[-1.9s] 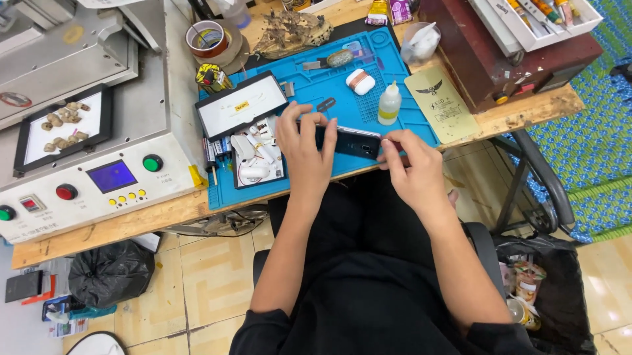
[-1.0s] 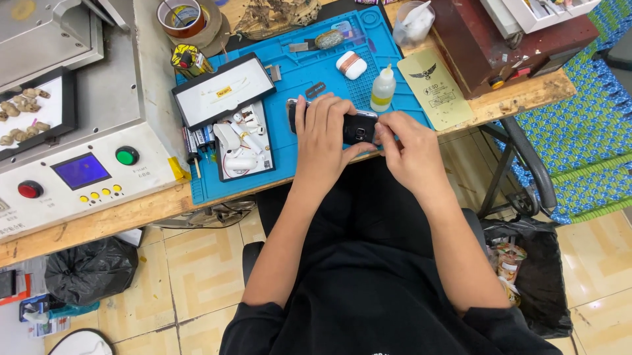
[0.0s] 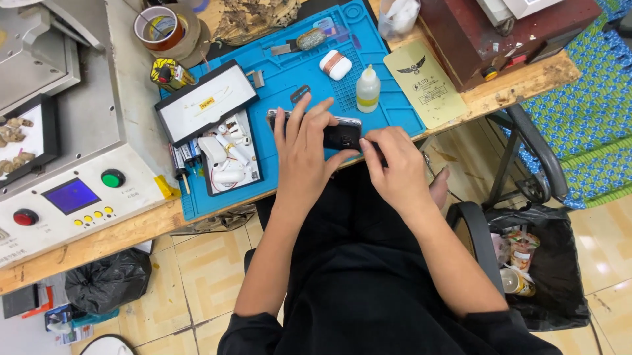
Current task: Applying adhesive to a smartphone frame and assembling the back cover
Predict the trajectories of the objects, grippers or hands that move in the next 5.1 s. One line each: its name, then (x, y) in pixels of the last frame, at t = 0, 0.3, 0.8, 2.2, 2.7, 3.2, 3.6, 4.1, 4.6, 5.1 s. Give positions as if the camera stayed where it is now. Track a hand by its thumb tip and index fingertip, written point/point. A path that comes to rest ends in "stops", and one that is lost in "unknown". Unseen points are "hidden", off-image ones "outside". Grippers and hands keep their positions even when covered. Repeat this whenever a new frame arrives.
small squeeze bottle with yellow label: (367, 91) (367, 91) (367, 91) (367, 91) (362, 90) (389, 187) (381, 185) (388, 180) (365, 27) (353, 33)
left hand: (357, 154)/(336, 124) (353, 150)/(333, 128) (350, 155)/(330, 135) (350, 151)/(333, 117) (347, 150)/(335, 107) (349, 152)/(335, 108) (348, 152)/(334, 110) (348, 151)/(335, 110) (348, 149)/(333, 112) (347, 148)/(333, 105)
right hand: (362, 141)/(363, 142) (363, 142)/(362, 143) (365, 141)/(363, 141) (376, 129)/(377, 125) (353, 103)/(365, 74) (377, 196)/(383, 174) (367, 184)/(375, 173) (377, 176)/(383, 160) (355, 32)/(371, 6) (370, 47)/(386, 39)

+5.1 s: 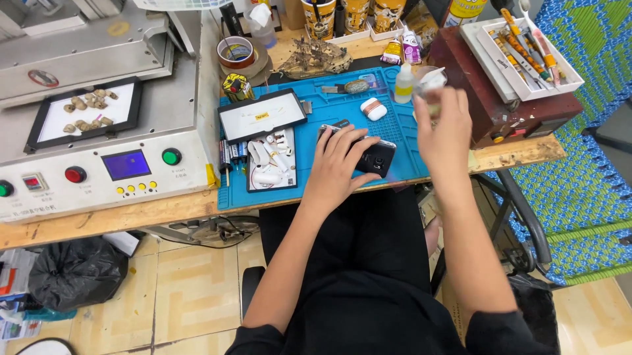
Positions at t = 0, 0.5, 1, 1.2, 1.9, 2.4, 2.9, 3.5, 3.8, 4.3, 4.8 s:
black smartphone: (357, 151) (357, 152) (354, 150) (371, 157) (361, 150) (347, 156) (337, 162) stops
left hand: (378, 176)/(377, 137) (377, 178)/(376, 141) (369, 169)/(369, 132) (394, 169)/(381, 131) (388, 162)/(384, 144) (375, 159)/(367, 146) (362, 163)/(346, 150) (363, 164)/(349, 151) stops
right hand: (415, 100)/(428, 97) (387, 175)/(391, 177) (384, 167)/(387, 176) (401, 162)/(405, 169) (394, 154)/(390, 159) (376, 155)/(381, 162) (364, 160)/(353, 164) (367, 166)/(353, 168) (368, 164)/(357, 169) (369, 160)/(355, 166) (363, 160)/(354, 163)

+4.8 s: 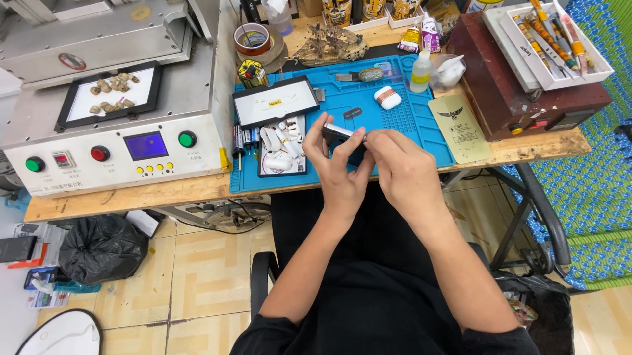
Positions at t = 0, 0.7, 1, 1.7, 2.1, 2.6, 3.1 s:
left hand: (370, 144)/(361, 130) (366, 149)/(349, 148) stops

